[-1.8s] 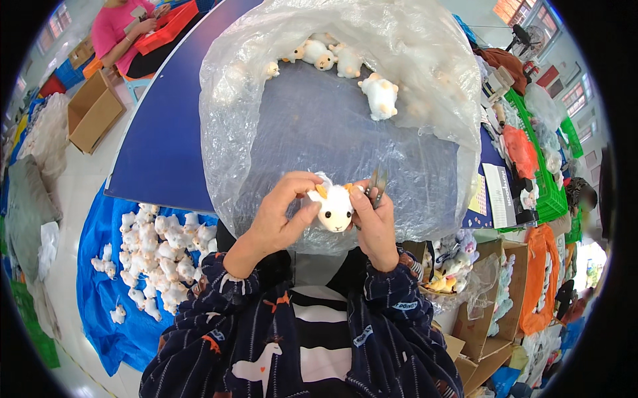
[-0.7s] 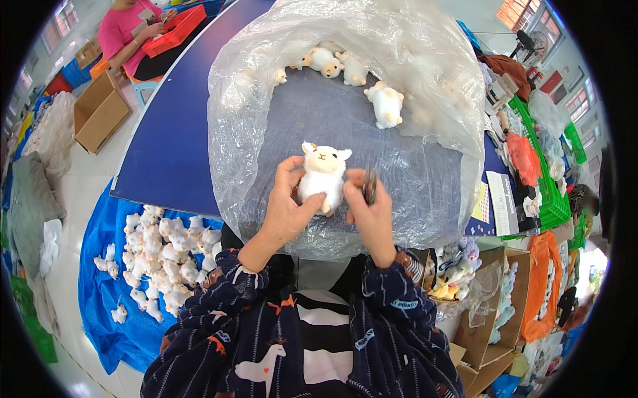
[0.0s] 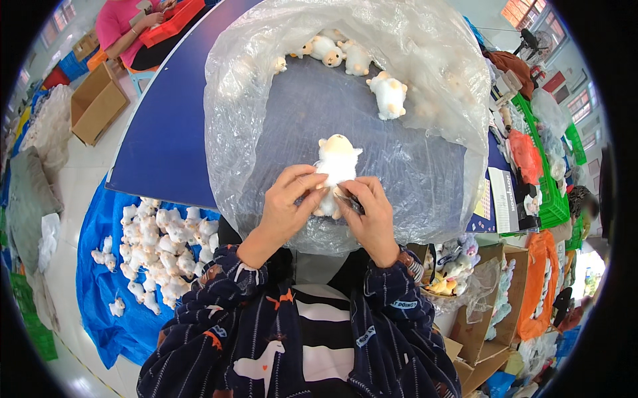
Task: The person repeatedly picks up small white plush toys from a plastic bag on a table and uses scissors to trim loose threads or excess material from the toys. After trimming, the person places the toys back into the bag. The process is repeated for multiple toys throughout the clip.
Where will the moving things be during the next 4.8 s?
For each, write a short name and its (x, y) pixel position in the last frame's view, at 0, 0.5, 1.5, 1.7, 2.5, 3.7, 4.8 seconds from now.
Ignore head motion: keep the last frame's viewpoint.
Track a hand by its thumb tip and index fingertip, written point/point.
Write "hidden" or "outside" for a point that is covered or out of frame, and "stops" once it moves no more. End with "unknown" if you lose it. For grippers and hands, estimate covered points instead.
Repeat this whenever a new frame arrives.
black thread snip scissors: (349, 197) (357, 191) (358, 216) (367, 195) (369, 210) (368, 191) (361, 207)
left hand: (322, 194)/(322, 174) (327, 189)/(325, 181) (328, 189)/(323, 155) (331, 188)/(315, 153) (332, 187)/(319, 154) (335, 197)/(333, 166) (336, 199)/(339, 177)
right hand: (342, 205)/(345, 185) (343, 195)/(349, 185) (340, 213)/(347, 203) (341, 204)/(343, 201) (350, 203)/(355, 192) (349, 198)/(349, 193) (352, 215)/(367, 194)

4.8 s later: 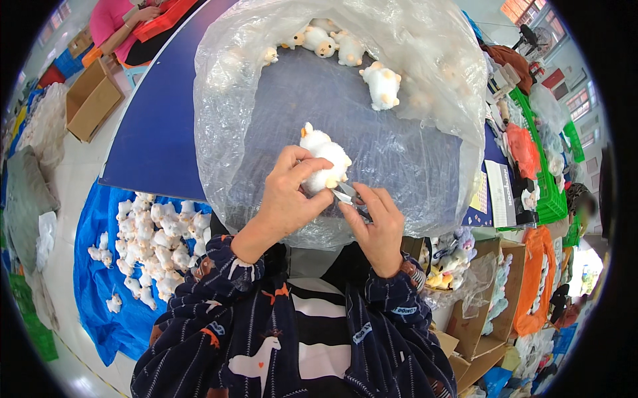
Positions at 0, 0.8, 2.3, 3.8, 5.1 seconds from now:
black thread snip scissors: (352, 198) (377, 173) (376, 180) stops
thin metal needle: hidden hidden (347, 196) (338, 198) (334, 197)
left hand: (326, 190)/(329, 167) (309, 193)/(316, 171) (327, 193)/(339, 171) (327, 190)/(340, 167) (321, 192)/(338, 168)
right hand: (342, 206)/(357, 185) (388, 182)/(398, 170) (358, 214)/(356, 200) (343, 206)/(350, 208) (334, 201)/(335, 199)

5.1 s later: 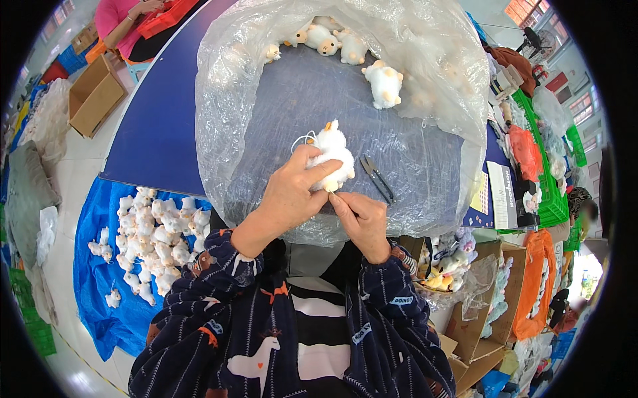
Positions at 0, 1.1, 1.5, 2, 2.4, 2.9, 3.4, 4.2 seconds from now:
white plush sheep toy: (332, 155) (323, 148) (330, 154) (322, 166) (321, 170) (313, 182) (318, 181) (315, 176)
thin metal needle: (334, 194) hidden hidden hidden (349, 197) hidden hidden (359, 206)
left hand: (322, 189)/(338, 165) (316, 174)/(313, 148) (314, 185)/(314, 159) (322, 185)/(325, 170) (326, 199)/(326, 168) (318, 183)/(326, 169) (314, 165)/(331, 166) (321, 189)/(321, 159)
right hand: (334, 198)/(336, 197) (344, 188)/(348, 180) (336, 192)/(343, 182) (338, 212)/(343, 206) (353, 206)/(354, 203) (332, 217)/(332, 217) (334, 221)/(334, 220) (356, 215)/(358, 208)

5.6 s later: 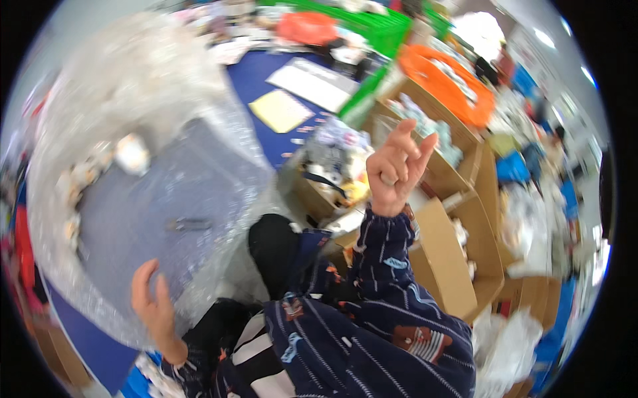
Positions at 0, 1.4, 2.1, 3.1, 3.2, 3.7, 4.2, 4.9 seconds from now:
white plush sheep toy: (132, 154) (148, 248) (151, 277) (164, 277) (159, 273) (157, 281) (150, 278) (153, 274)
left hand: (160, 278)/(153, 264) (150, 261)/(153, 239) (162, 282)/(150, 264) (182, 286)/(150, 265) (180, 287)/(151, 264) (176, 289)/(149, 271) (168, 288)/(138, 270) (170, 286)/(138, 268)
right hand: (438, 140)/(418, 126) (184, 273)/(178, 263) (186, 284)/(178, 274) (170, 255)/(162, 255) (175, 248)/(166, 248) (167, 271)/(166, 267) (206, 224)/(201, 210) (206, 240)/(196, 222)

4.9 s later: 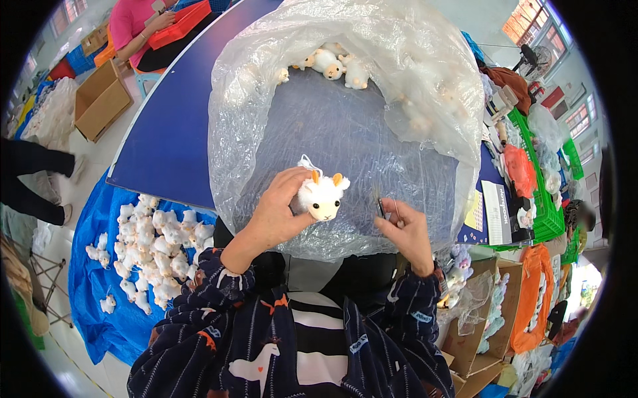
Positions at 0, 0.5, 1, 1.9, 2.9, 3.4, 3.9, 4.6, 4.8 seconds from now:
white plush sheep toy: (321, 194) (324, 199) (323, 198) (308, 186) (256, 205) hidden hidden hidden hidden
white plush sheep toy: hidden hidden hidden hidden hidden hidden (420, 125) (394, 141) (384, 148)
black thread snip scissors: (381, 207) (361, 216) (361, 208) (405, 201) stops
left hand: (315, 214)/(312, 176) (320, 218)/(318, 179) (317, 215)/(314, 180) (292, 169)/(308, 168) (260, 227)/(244, 188) (146, 243)/(133, 229) (305, 206)/(307, 193) (297, 209)/(298, 196) (297, 213)/(299, 201)
right hand: (377, 223)/(381, 204) (360, 234)/(360, 210) (366, 225)/(367, 205) (335, 220)/(341, 213) (298, 233)/(300, 230) (369, 175)/(365, 168) (428, 124)/(432, 118) (417, 127)/(419, 121) (418, 130)/(420, 125)

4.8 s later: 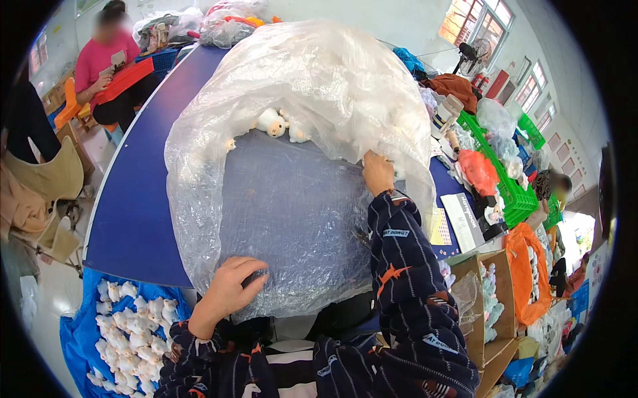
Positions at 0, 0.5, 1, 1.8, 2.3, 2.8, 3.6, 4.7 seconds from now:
white plush sheep toy: (334, 199) (304, 232) (302, 259) (296, 271) (299, 272) (279, 259) (281, 255) (286, 265)
thin metal needle: hidden hidden (352, 254) hidden hidden hidden (327, 269) (325, 255)
left hand: (264, 280)/(264, 268) (282, 271)/(284, 242) (300, 279)/(292, 245) (298, 282)/(292, 257) (298, 282)/(293, 260) (275, 255)/(279, 244) (272, 252)/(283, 245) (279, 270)/(276, 266)
right hand: (367, 166)/(368, 161) (336, 253)/(329, 241) (324, 270)/(327, 250) (305, 290)/(308, 284) (314, 270)/(316, 269) (306, 284)/(310, 262) (308, 278)/(310, 278) (307, 263)/(306, 259)

